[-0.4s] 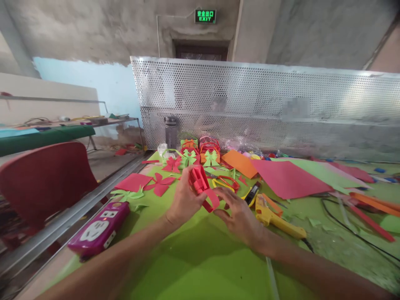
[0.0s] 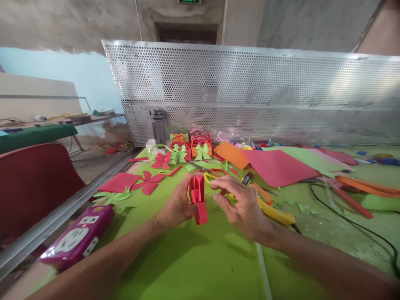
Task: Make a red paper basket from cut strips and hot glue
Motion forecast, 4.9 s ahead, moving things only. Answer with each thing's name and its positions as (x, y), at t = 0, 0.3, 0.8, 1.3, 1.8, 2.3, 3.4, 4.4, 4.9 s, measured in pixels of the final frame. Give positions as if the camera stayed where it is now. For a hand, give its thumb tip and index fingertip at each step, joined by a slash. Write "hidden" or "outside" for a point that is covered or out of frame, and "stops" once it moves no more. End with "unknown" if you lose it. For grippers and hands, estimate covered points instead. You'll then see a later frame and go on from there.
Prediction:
red paper basket: (198, 193) (202, 197) (201, 194) (199, 186) (203, 192) (223, 204) (200, 181) (207, 193) (213, 198)
left hand: (201, 201)/(205, 177) (203, 208)/(209, 185) (205, 203)/(206, 189) (209, 198)/(200, 181) (218, 199)/(204, 177) (209, 187)/(224, 200) (202, 189)/(203, 174) (201, 199)/(215, 193) (201, 194)/(215, 192)
right hand: (217, 194)/(209, 186) (217, 199)/(205, 198) (215, 201)/(208, 201) (209, 204)/(213, 172) (222, 188)/(219, 167) (239, 181)/(221, 174) (216, 186)/(212, 171) (214, 189)/(210, 178) (214, 189)/(212, 180)

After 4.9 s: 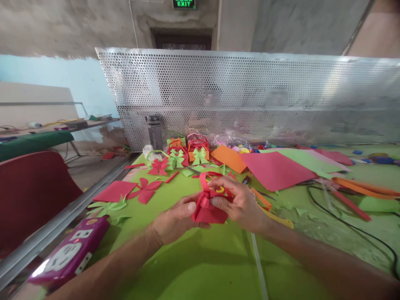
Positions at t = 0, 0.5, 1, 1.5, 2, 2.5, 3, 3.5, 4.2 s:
red paper basket: (209, 208) (212, 195) (211, 199) (208, 194) (210, 190) (205, 188) (207, 194) (204, 189) (207, 197)
left hand: (197, 204)/(212, 200) (203, 200)/(200, 194) (202, 199)/(204, 202) (196, 195)/(197, 201) (196, 197)/(198, 203) (197, 198)/(200, 204) (202, 203)/(204, 206) (207, 205)/(203, 183) (216, 216)/(211, 188)
right hand: (210, 198)/(208, 189) (214, 191)/(213, 185) (212, 195)/(211, 191) (218, 194)/(212, 181) (226, 186)/(220, 186) (211, 199)/(209, 199) unknown

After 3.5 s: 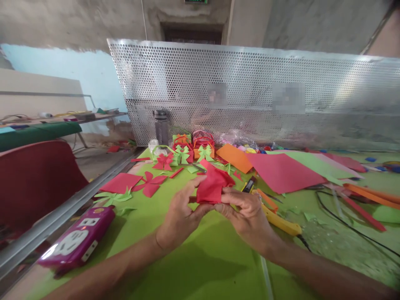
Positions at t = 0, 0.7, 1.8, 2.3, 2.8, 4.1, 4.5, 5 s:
red paper basket: (212, 186) (214, 194) (212, 193) (213, 195) (212, 195) (217, 193) stops
left hand: (213, 202)/(210, 180) (223, 213)/(219, 186) (205, 192)/(202, 201) (205, 198)/(201, 209) (204, 196)/(200, 206) (203, 205)/(212, 213) (216, 204)/(220, 206) (212, 201)/(213, 197)
right hand: (214, 204)/(220, 219) (209, 218)/(202, 222) (216, 208)/(215, 222) (220, 210)/(218, 223) (219, 211)/(223, 228) (219, 204)/(217, 213) (218, 203)/(214, 205) (223, 202)/(209, 200)

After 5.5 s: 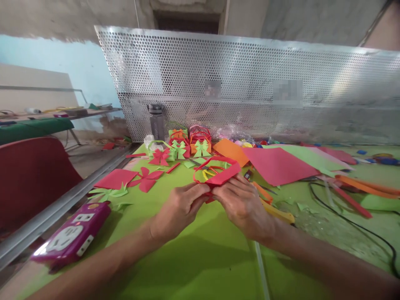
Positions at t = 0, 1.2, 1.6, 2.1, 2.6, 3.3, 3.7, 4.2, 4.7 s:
red paper basket: (216, 183) (216, 186) (210, 181) (213, 188) (208, 199) (207, 202) (206, 205) (205, 202) (206, 199)
left hand: (208, 196)/(213, 195) (197, 191)/(197, 197) (191, 182)/(189, 190) (194, 187)/(192, 195) (190, 196)/(191, 203) (189, 199)/(191, 205) (189, 199)/(191, 200) (206, 213)/(210, 212) (199, 207)/(204, 210)
right hand: (218, 193)/(213, 198) (226, 177)/(227, 175) (229, 181)/(230, 182) (218, 197)/(213, 171) (214, 195)/(208, 185) (214, 199)/(207, 190) (212, 199)/(205, 189) (212, 200)/(205, 186) (217, 198)/(205, 187)

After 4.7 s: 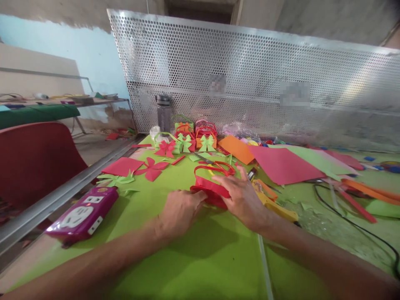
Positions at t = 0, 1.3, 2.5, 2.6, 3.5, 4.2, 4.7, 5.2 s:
red paper basket: (211, 192) (215, 200) (210, 195) (211, 195) (212, 186) (212, 184) (199, 169) (201, 179)
left hand: (204, 198)/(208, 202) (198, 198)/(204, 202) (206, 194)/(203, 199) (206, 194)/(204, 197) (200, 185)/(194, 178) (197, 179)/(196, 179) (188, 169)/(187, 169) (189, 175)/(190, 176)
right hand: (222, 191)/(211, 180) (214, 188)/(210, 189) (214, 203)/(207, 189) (214, 202)/(208, 189) (215, 187)/(213, 175) (214, 187)/(213, 173) (237, 162)/(234, 160) (228, 187)/(223, 188)

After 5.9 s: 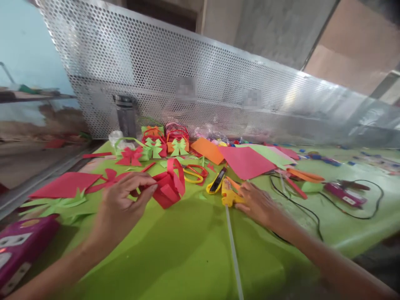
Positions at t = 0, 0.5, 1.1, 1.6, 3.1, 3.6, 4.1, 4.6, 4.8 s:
red paper basket: (168, 187) (163, 188) (166, 190) (161, 194) (165, 199) stops
yellow hot glue gun: (232, 196) (229, 191) (223, 196) (218, 199) (208, 191) (207, 193) (208, 192) (208, 194) (206, 195)
left hand: (158, 186)/(158, 185) (154, 188)/(159, 189) (155, 197)/(164, 198) (164, 201)/(165, 203) (162, 204)/(165, 206) stops
right hand: (241, 204)/(238, 198) (243, 201)/(234, 188) (228, 222)/(222, 218) (220, 223)/(218, 225) (216, 222)/(217, 219) (214, 223)/(211, 217) (215, 223)/(208, 213) (215, 223)/(207, 211) (212, 223)/(205, 209)

